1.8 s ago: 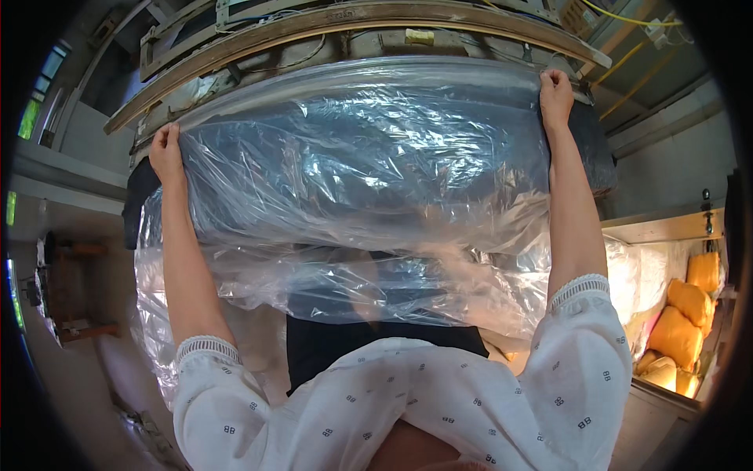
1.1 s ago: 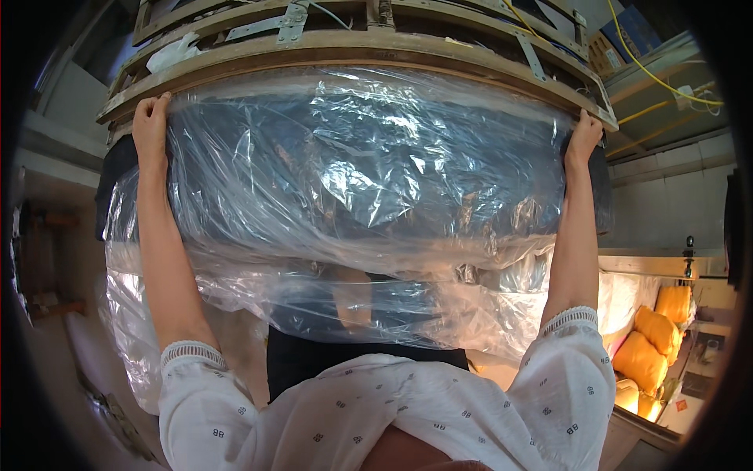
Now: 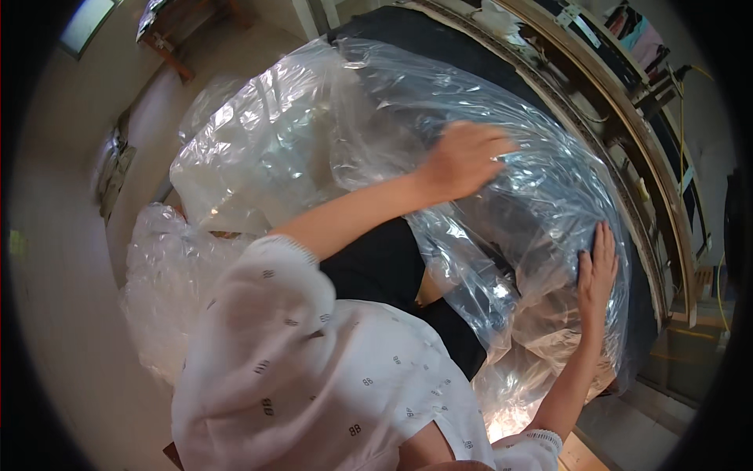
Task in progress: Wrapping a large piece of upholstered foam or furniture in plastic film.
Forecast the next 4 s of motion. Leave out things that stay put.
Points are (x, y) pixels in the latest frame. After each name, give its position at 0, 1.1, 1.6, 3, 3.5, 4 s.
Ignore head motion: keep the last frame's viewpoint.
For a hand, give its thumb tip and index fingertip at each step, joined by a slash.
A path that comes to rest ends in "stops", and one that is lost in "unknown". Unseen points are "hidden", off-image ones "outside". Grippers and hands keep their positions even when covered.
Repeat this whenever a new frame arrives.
large clear plastic film sheet: (500, 206) (462, 160) (501, 184) (484, 173) (515, 182) (536, 245)
left hand: (500, 166)/(512, 147) (357, 27)/(359, 29) (471, 28)/(467, 27) (381, 68)/(360, 43) (351, 139)/(372, 124) (458, 354)/(491, 351)
right hand: (586, 251)/(599, 224) (632, 249)/(637, 245) (657, 286)/(655, 290) (463, 272)/(481, 236) (667, 259)/(672, 249) (542, 198)/(535, 184)

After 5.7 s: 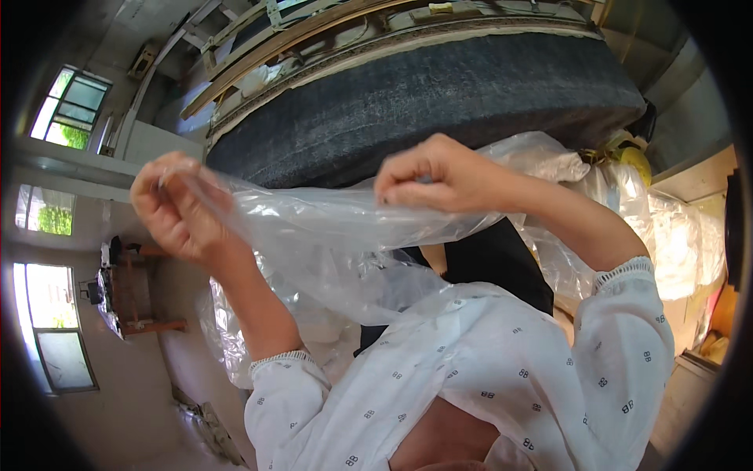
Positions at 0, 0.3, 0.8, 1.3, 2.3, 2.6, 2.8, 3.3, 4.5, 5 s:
large clear plastic film sheet: (353, 235) (357, 207) (364, 192) (470, 212) (409, 166) (382, 180) (388, 162) (348, 180) (448, 160) (456, 149)
left hand: (176, 173)/(167, 165) (215, 118)/(208, 115) (245, 99)/(241, 98) (200, 181)/(196, 180) (199, 166)/(196, 169) (202, 159)/(202, 162) (201, 162)/(201, 164) (211, 149)/(210, 151) (208, 166)/(205, 168) (203, 175)/(199, 177)
right hand: (398, 171)/(389, 161) (457, 108)/(448, 103) (451, 161)/(449, 172) (663, 248)/(664, 247) (627, 63)/(627, 68) (521, 21)/(516, 19) (368, 199)/(352, 182) (493, 180)/(488, 182) (608, 109)/(611, 83) (590, 53)/(593, 52)

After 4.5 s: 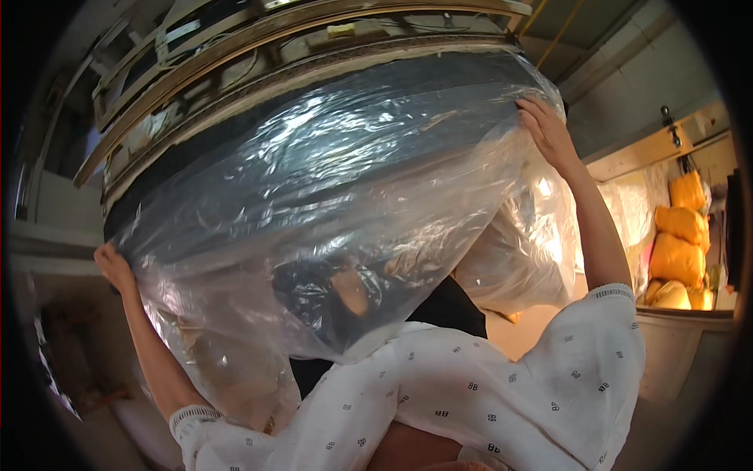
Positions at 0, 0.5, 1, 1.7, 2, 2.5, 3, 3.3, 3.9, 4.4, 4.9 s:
large clear plastic film sheet: (347, 212) (354, 196) (361, 206) (357, 217) (346, 189) (294, 189) (289, 189) (292, 185) (269, 207) (267, 215) (280, 227)
left hand: (108, 239)/(107, 241) (105, 249)/(102, 251) (106, 246)/(104, 249) (90, 306)/(91, 301) (84, 293)/(85, 287) (115, 190)/(115, 193) (114, 183)/(114, 191) (98, 203)/(105, 203) (99, 220)/(109, 223) (108, 251)/(113, 251) (121, 177)/(116, 160)
right hand: (522, 125)/(525, 98) (503, 68)/(507, 65) (503, 91)/(508, 90) (495, 105)/(501, 97) (510, 39)/(503, 37) (496, 38)/(498, 39) (503, 36)/(512, 41) (514, 35)/(514, 42) (520, 66)/(517, 71) (525, 63)/(523, 66) (383, 97)/(392, 110)

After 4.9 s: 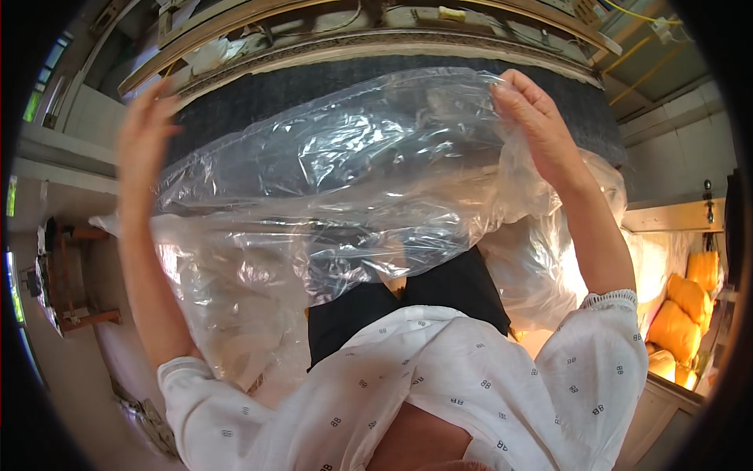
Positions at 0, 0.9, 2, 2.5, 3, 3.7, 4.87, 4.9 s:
large clear plastic film sheet: (359, 188) (483, 213) (459, 182) (454, 174) (376, 175) (389, 193) (441, 185) (441, 184)
left hand: (172, 98)/(168, 80) (126, 159)/(126, 158) (130, 179)/(127, 184) (127, 179)/(125, 181) (168, 108)/(168, 117) (154, 121)/(153, 128) (142, 164)/(138, 169) (140, 168)/(136, 173)
right hand: (500, 91)/(502, 105) (563, 268)/(564, 263) (601, 79)/(611, 76) (591, 118)/(599, 109) (590, 69)/(589, 63) (663, 228)/(656, 191) (597, 169)/(610, 150) (595, 164)/(608, 147)

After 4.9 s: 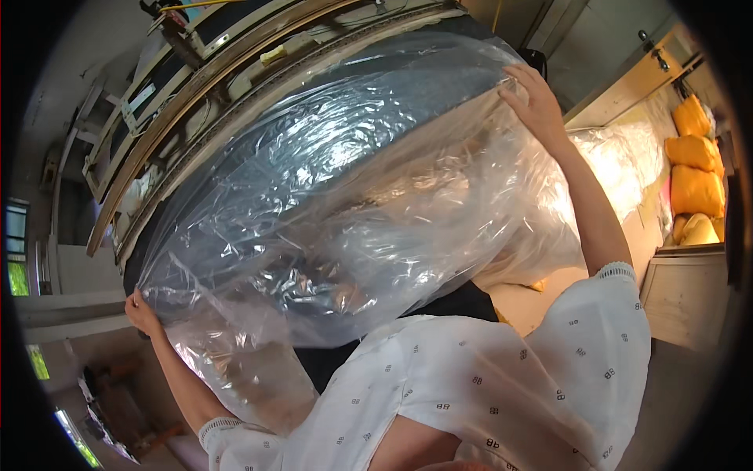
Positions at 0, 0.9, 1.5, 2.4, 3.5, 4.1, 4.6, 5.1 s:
large clear plastic film sheet: (347, 206) (342, 212) (317, 218) (314, 190) (331, 206) (372, 244) (403, 178) (360, 195)
left hand: (136, 290)/(135, 295) (124, 309)/(124, 309) (128, 363)/(125, 356) (123, 251)/(124, 257) (132, 218)/(127, 209) (202, 252)/(204, 249) (133, 304)/(136, 304) (153, 307)/(161, 308)
right hand: (504, 95)/(509, 69) (460, 69)/(471, 74) (449, 5)/(442, 4) (425, 9)/(442, 7) (390, 72)/(411, 77) (524, 196)/(521, 197) (582, 4)/outside (468, 32)/(470, 18)

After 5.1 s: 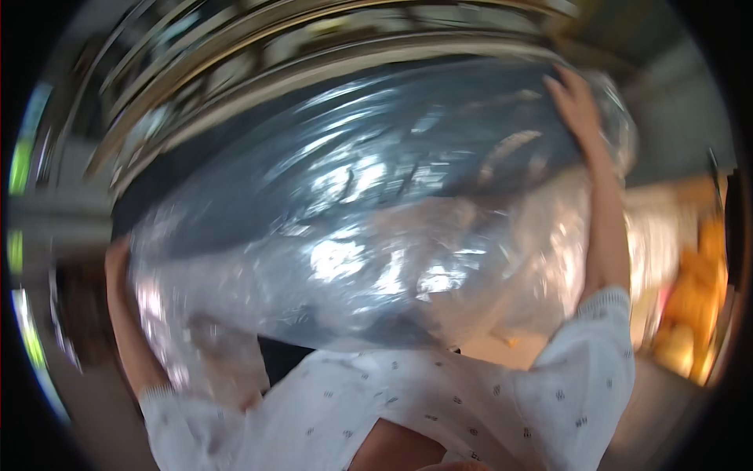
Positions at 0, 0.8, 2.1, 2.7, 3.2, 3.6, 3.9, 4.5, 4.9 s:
large clear plastic film sheet: (371, 212) (283, 217) (358, 199) (340, 218) (318, 236) (333, 256) (318, 220) (313, 196) (316, 194)
left hand: (130, 237)/(138, 238) (135, 175)/(135, 176) (117, 199)/(117, 202) (109, 214)/(111, 216) (81, 263)/(84, 256) (117, 306)/(118, 298) (92, 226)/(94, 219) (114, 169)/(116, 169) (104, 184)/(108, 180)
right hand: (554, 83)/(561, 68) (181, 174)/(186, 160) (554, 227)/(552, 213) (502, 157)/(513, 128) (526, 124)/(535, 126) (523, 113)/(529, 110) (548, 39)/(548, 40) (521, 39)/(527, 42) (536, 38)/(546, 48)

